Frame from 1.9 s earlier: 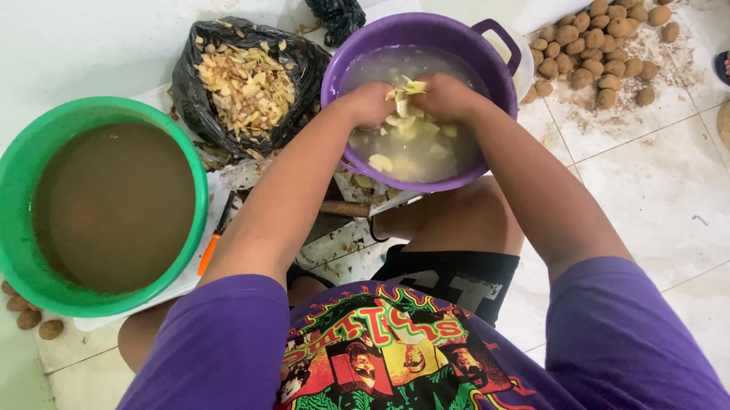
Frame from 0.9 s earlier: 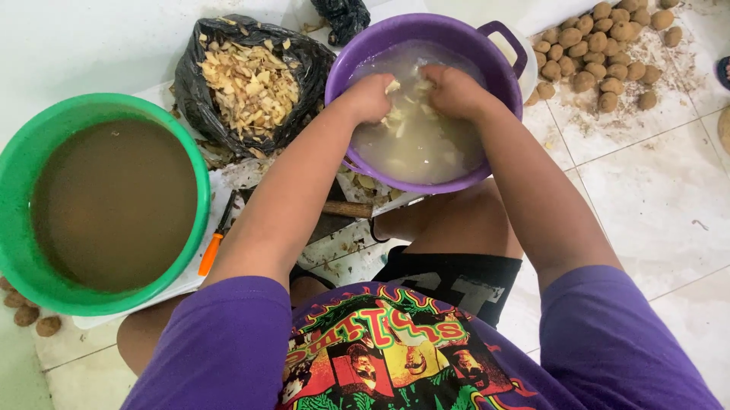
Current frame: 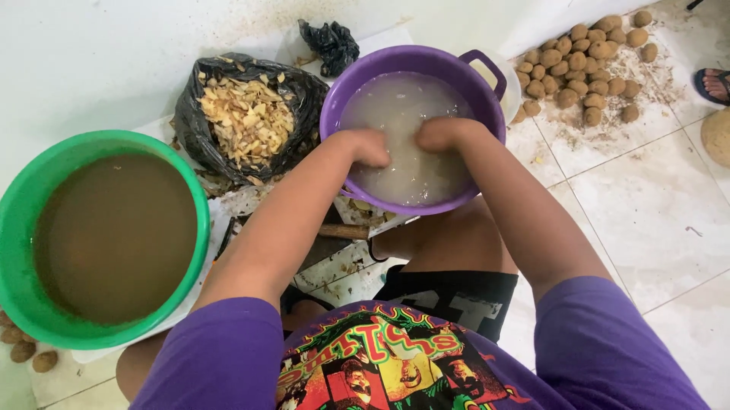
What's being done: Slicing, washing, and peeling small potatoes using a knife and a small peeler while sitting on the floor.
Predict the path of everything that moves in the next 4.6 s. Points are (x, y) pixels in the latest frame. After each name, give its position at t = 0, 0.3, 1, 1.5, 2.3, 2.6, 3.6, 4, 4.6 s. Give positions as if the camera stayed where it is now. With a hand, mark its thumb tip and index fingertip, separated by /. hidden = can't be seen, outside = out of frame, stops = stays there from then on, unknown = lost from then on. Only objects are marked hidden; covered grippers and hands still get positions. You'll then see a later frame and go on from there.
pale yellow potato slices: hidden hidden (406, 164) (399, 126) (403, 125) (404, 130) (393, 135) (401, 141) hidden
left hand: (377, 167)/(376, 159) (385, 187)/(381, 176) (390, 170)/(388, 128) (380, 142)/(393, 128) (391, 133)/(389, 134) (400, 129)/(390, 120) (379, 149)/(386, 123) (393, 150)/(393, 130) (396, 134)/(391, 119)
right hand: (428, 143)/(433, 147) (412, 161)/(418, 170) (400, 164)/(397, 166) (412, 141)/(403, 135) (413, 126)/(409, 126) (415, 127)/(409, 124) (409, 134)/(420, 131) (401, 137)/(414, 127) (418, 126)/(424, 107)

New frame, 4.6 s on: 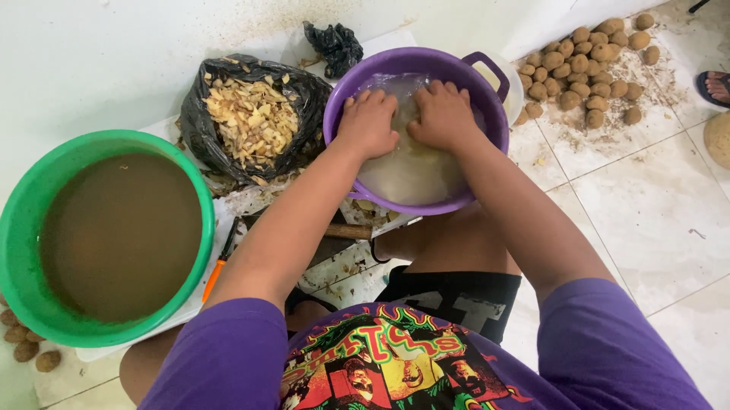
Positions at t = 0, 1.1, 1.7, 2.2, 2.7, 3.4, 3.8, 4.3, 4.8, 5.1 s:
pale yellow potato slices: hidden hidden (407, 174) (401, 151) (397, 124) (397, 109) (403, 123) (405, 128) (409, 141) (406, 120)
left hand: (394, 132)/(390, 117) (381, 167)/(381, 169) (387, 197)/(389, 183) (390, 167)/(395, 142) (377, 127)/(388, 118) (388, 115)/(385, 116) (388, 150)/(397, 107) (394, 189)/(388, 172) (397, 155)/(406, 149) (397, 126)/(397, 119)
right hand: (416, 125)/(422, 105) (416, 144)/(421, 153) (420, 193)/(416, 187) (418, 155)/(418, 147) (425, 128)/(409, 120) (421, 112)/(414, 108) (422, 135)/(417, 111) (422, 176)/(433, 170) (419, 166)/(437, 161) (414, 127)/(418, 124)

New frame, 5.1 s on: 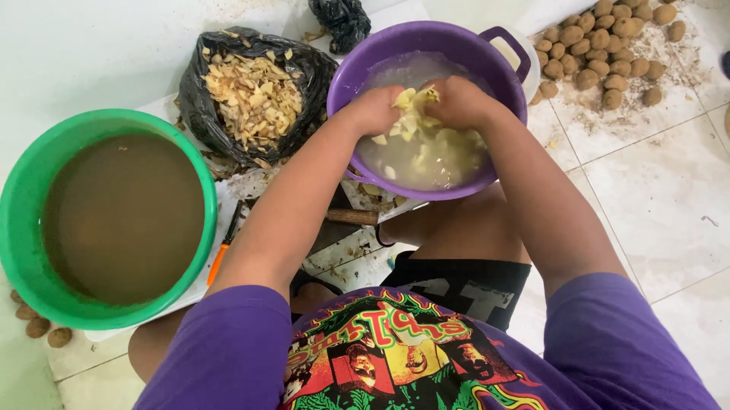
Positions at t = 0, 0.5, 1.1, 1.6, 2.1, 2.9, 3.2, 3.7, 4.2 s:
pale yellow potato slices: (415, 108) (409, 115) (406, 109) (412, 98) (392, 124) (362, 165) (357, 146) (365, 136) (384, 116)
left hand: (406, 114)/(406, 107) (391, 112)/(393, 106) (395, 94)/(395, 109) (386, 116)/(405, 93) (404, 181)/(397, 158) (355, 177)/(344, 180) (351, 168)/(345, 163) (373, 145)/(347, 141) (377, 113)/(380, 111)
right hand: (423, 117)/(427, 113) (429, 94)/(427, 86) (439, 95)/(434, 94) (450, 101)/(433, 78) (417, 141)/(440, 152) (381, 170)/(381, 160) (368, 153)/(372, 149) (384, 142)/(389, 137) (404, 120)/(402, 121)

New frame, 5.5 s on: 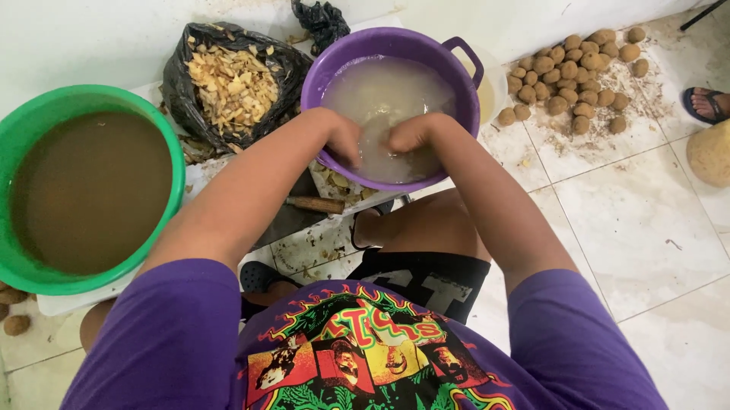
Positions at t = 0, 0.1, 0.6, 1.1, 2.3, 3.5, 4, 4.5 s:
left hand: (350, 180)/(351, 157) (352, 179)/(344, 168) (368, 127)/(358, 131) (367, 111)/(366, 111) (393, 94)/(394, 90) (193, 240)/(164, 208) (138, 220)/(115, 190) (81, 240)/(45, 214)
right hand: (403, 155)/(405, 156) (390, 163)/(401, 168) (374, 125)/(382, 130) (386, 102)/(384, 111) (397, 104)/(395, 94) (366, 155)/(356, 134) (303, 230)/(292, 207) (157, 252)/(137, 242)

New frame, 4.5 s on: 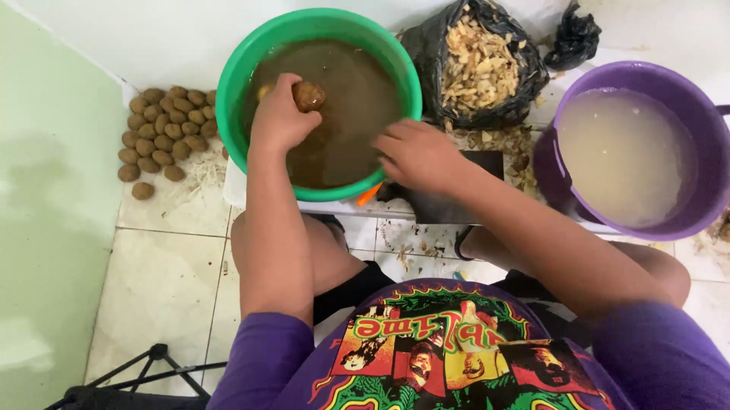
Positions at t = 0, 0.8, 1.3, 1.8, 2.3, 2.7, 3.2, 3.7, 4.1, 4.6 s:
small brown potato: (307, 96) (273, 81) (272, 85) (289, 85) (295, 115) (296, 111) (314, 117) (339, 101) (325, 108) (319, 116)
pink toothbrush: hidden hidden hidden (335, 91) (347, 101) (347, 106) (349, 84) (353, 81) (350, 75) (342, 117)
left hand: (312, 119)/(297, 83) (279, 104)/(258, 73) (278, 107)/(256, 74) (298, 112)/(279, 74) (301, 141)/(287, 108) (305, 143)/(285, 110) (320, 140)/(307, 109) (339, 126)/(333, 92) (336, 131)/(319, 100) (332, 139)/(310, 110)
right hand: (386, 160)/(378, 143) (306, 141)/(303, 130) (305, 156)/(286, 147) (351, 109)/(350, 96) (369, 112)/(370, 108) (369, 113)/(372, 113) (369, 95)/(370, 90) (370, 93)/(375, 91) (368, 86)/(371, 85) (356, 117)/(367, 118)

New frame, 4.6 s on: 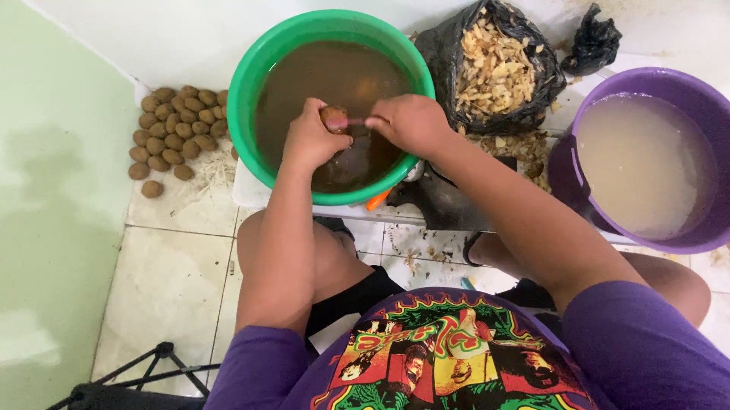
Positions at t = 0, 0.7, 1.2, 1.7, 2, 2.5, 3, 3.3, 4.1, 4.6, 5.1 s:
pink toothbrush: (358, 121) (356, 117) (359, 114) (354, 115) (354, 114) (352, 136) (351, 117) (353, 117) (355, 112) (353, 132) (350, 134)
left hand: (347, 143)/(325, 112) (344, 149)/(326, 122) (342, 151)/(323, 126) (344, 148)/(324, 127) (347, 151)/(325, 128) (343, 151)/(328, 122) (344, 151)/(331, 123) (346, 152)/(330, 123) (341, 152)/(327, 123) (340, 150)/(328, 119) (336, 149)/(320, 123)
right hand: (373, 121)/(383, 122) (372, 117)/(383, 119) (374, 113)/(388, 119) (371, 115)/(385, 118) (372, 115)/(385, 118) (363, 133)/(374, 131) (368, 119)/(380, 120) (371, 117)/(382, 119) (373, 114)/(386, 113) (363, 128)/(378, 124) (366, 132)/(378, 127)

